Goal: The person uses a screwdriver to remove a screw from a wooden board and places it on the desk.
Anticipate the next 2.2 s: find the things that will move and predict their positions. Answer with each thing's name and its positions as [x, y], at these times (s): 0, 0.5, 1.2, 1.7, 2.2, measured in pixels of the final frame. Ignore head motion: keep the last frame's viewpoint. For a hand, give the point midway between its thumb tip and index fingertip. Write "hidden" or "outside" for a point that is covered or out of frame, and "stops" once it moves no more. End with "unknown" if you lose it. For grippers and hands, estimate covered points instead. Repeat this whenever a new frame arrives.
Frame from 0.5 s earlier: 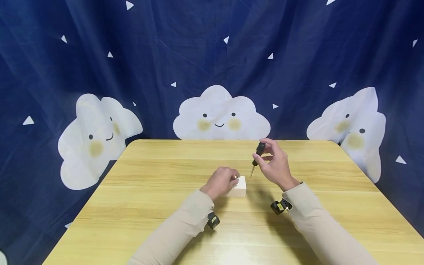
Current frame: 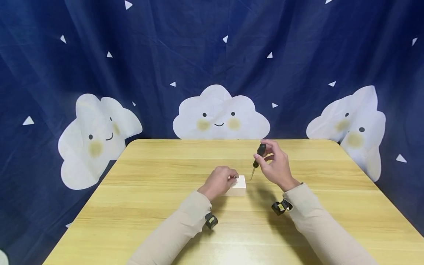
black-handled screwdriver: [258, 159] [261, 159] [260, 169] [257, 178] [254, 181]
left hand: [236, 180] [220, 176] [203, 186] [201, 193] [202, 195]
right hand: [258, 149] [260, 151] [258, 170] [256, 184] [253, 192]

